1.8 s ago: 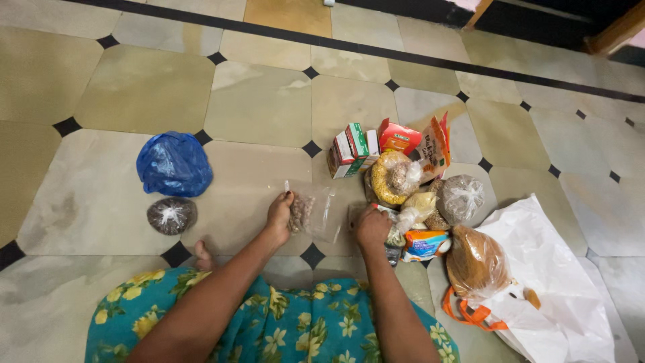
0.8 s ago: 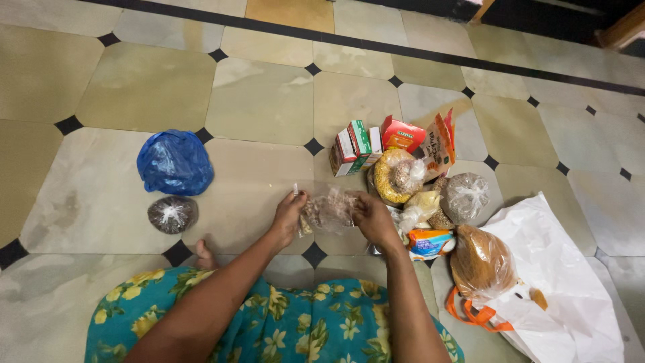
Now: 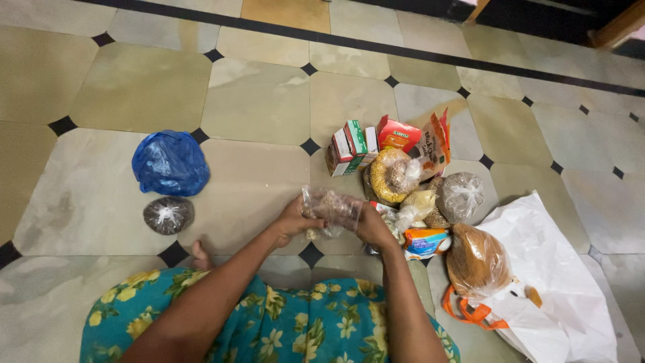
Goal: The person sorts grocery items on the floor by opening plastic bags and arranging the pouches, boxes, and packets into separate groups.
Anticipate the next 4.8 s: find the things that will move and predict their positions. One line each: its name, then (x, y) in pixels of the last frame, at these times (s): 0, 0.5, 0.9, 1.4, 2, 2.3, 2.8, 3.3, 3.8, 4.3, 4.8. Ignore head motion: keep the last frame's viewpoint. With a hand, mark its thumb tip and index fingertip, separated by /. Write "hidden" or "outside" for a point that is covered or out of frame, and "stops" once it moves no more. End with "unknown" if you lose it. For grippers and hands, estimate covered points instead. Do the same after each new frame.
clear zip bag of brown spices: (331, 211) (328, 203) (329, 212) (331, 224) (318, 196) (318, 200) (319, 201) (336, 186) (328, 201) (328, 208) (331, 207)
left hand: (324, 225)/(323, 198) (321, 210)/(320, 196) (323, 216)/(326, 202) (330, 231)/(333, 216) (311, 197)/(312, 190) (312, 194)/(311, 189) (310, 193)/(309, 186) (313, 191)/(315, 181) (322, 206)/(325, 192) (315, 200)/(325, 191) (321, 206)/(316, 194)
right hand: (336, 221)/(335, 203) (346, 203)/(347, 187) (344, 207)/(345, 196) (336, 224)/(324, 209) (351, 196)/(353, 184) (333, 217)/(336, 209) (329, 217)/(331, 203) (352, 193)/(350, 188) (342, 203)/(338, 198) (346, 204)/(342, 189) (355, 205)/(355, 208)

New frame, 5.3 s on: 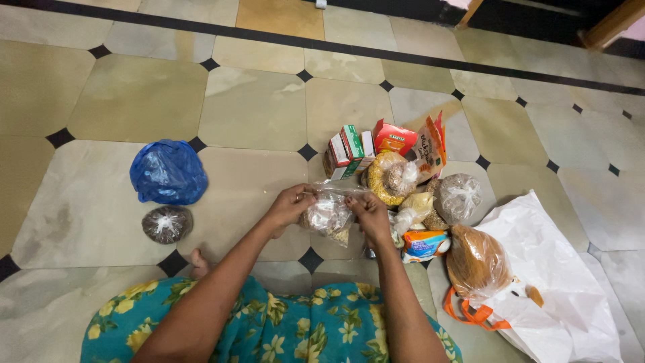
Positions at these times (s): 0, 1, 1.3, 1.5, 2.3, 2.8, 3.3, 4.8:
right hand: (349, 201)/(351, 204) (347, 200)/(346, 193) (343, 208)/(340, 197) (349, 207)/(344, 200) (357, 194)/(341, 186) (340, 209)/(336, 196) (342, 208)/(337, 199) (346, 206)/(340, 203)

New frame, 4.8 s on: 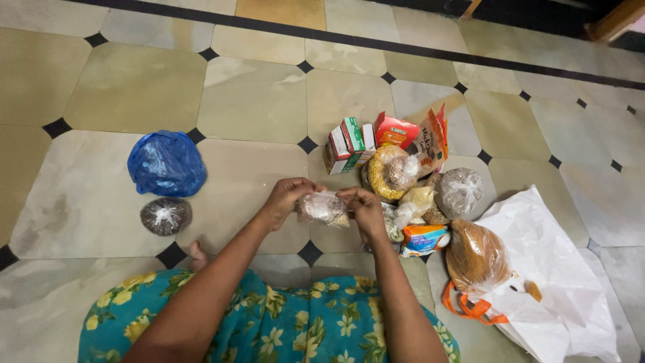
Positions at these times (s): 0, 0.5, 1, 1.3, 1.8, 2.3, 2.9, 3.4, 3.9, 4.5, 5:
clear zip bag of brown spices: (324, 208) (323, 209) (319, 203) (267, 206) (209, 209) (182, 239) stops
small knotted bag of pale yellow grains: (415, 203) (415, 203) (415, 203) (415, 203) (424, 211) (390, 222) (256, 216) (222, 177) (222, 186) stops
small bag of green cardamom: (392, 226) (392, 226) (392, 226) (392, 226) (392, 226) (382, 228) (370, 231) (363, 232) (283, 219) (202, 205) (202, 205)
clear zip bag of dark pieces: (382, 250) (382, 250) (382, 250) (382, 250) (382, 250) (382, 250) (382, 250) (382, 250) (382, 250) (354, 236) (294, 231)
left hand: (313, 190)/(320, 188) (315, 201)/(320, 195) (310, 199)/(313, 191) (224, 179)/(220, 167) (216, 233)/(217, 192) (273, 210)/(268, 184) (271, 206)/(251, 187) (250, 195)/(229, 183) (289, 201)/(287, 199) (266, 198)/(268, 198) (296, 235)/(295, 223)
right hand: (346, 200)/(339, 196) (338, 193)/(336, 207) (342, 197)/(341, 188) (400, 196)/(401, 189) (401, 216)/(418, 211) (405, 214)/(402, 211) (371, 232)/(385, 208) (361, 235)/(376, 217) (342, 227)/(355, 208) (358, 238)/(368, 238) (367, 212)/(382, 208)

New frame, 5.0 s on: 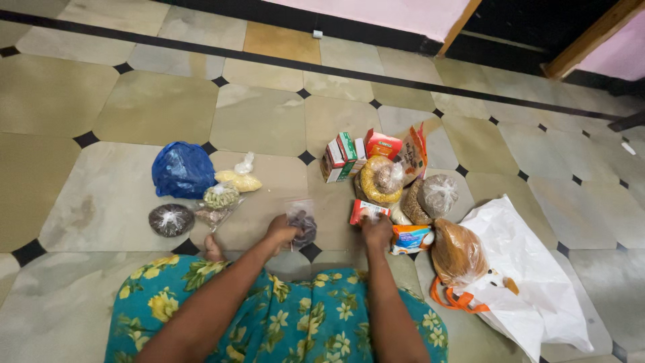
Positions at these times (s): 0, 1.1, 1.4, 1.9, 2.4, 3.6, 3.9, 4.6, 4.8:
clear zip bag of dark pieces: (301, 225) (289, 208) (283, 200) (189, 170) (193, 167) stops
red and white masala packet: (370, 213) (352, 207) (309, 223) (218, 165) (216, 176) stops
small clear packet of gray seeds: hidden (331, 219) (334, 219) (337, 219) (336, 221) (169, 198) (165, 205) (180, 211) (180, 211)
left hand: (302, 233)/(301, 224) (284, 212)/(287, 206) (301, 203)/(314, 212) (229, 167)/(220, 166) (206, 184)/(169, 181) (189, 194)/(172, 197) (200, 180)/(177, 181) (297, 205)/(298, 197) (303, 208)/(305, 203)
right hand: (364, 213)/(377, 210) (366, 203)/(366, 196) (321, 208)/(320, 203) (342, 217)/(358, 206) (333, 228)/(346, 224) (339, 217)/(339, 207) (346, 215)/(347, 207) (376, 201)/(393, 175) (377, 198)/(388, 178)

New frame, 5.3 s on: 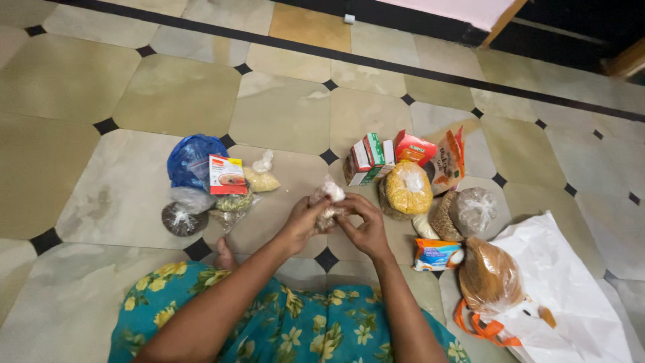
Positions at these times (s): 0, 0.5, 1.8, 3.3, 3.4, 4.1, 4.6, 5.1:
knotted bag of pinkish-brown nuts: (326, 207) (198, 180) (196, 192) stops
orange and blue salt packet: (438, 255) (438, 255) (442, 260) (339, 221) (338, 221) (333, 223) (338, 227) (325, 221)
left hand: (327, 202)/(328, 202) (213, 170)/(199, 179) (292, 208)/(293, 208) (340, 248)/(331, 221) (336, 245)/(331, 223) (335, 215)/(335, 210) (324, 216)/(329, 206) (328, 211)/(319, 211)
right hand: (339, 219)/(340, 206) (367, 208)/(361, 202) (439, 235)/(447, 260) (340, 230)/(354, 217) (340, 230)/(352, 214) (345, 218)/(345, 212) (346, 229)/(350, 212) (340, 219)/(341, 202)

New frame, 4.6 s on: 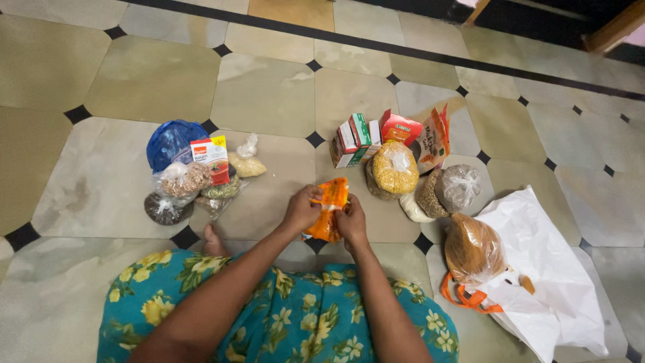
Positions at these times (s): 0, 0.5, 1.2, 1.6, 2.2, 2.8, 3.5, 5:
orange and blue salt packet: (328, 210) (314, 205) (314, 203) (320, 206) (319, 204) (309, 194) (314, 199) (327, 208)
left hand: (314, 199)/(318, 190) (317, 194)/(309, 195) (317, 187)/(304, 182) (318, 196)/(322, 191) (314, 183)/(318, 169) (332, 208)/(321, 197) (299, 188)/(299, 151) (315, 196)/(312, 191)
right hand: (335, 212)/(339, 195) (329, 202)/(330, 185) (319, 217)/(316, 198) (335, 201)/(349, 178) (337, 199)/(334, 201) (343, 204)/(337, 197) (330, 209)/(331, 196) (344, 204)/(347, 203)

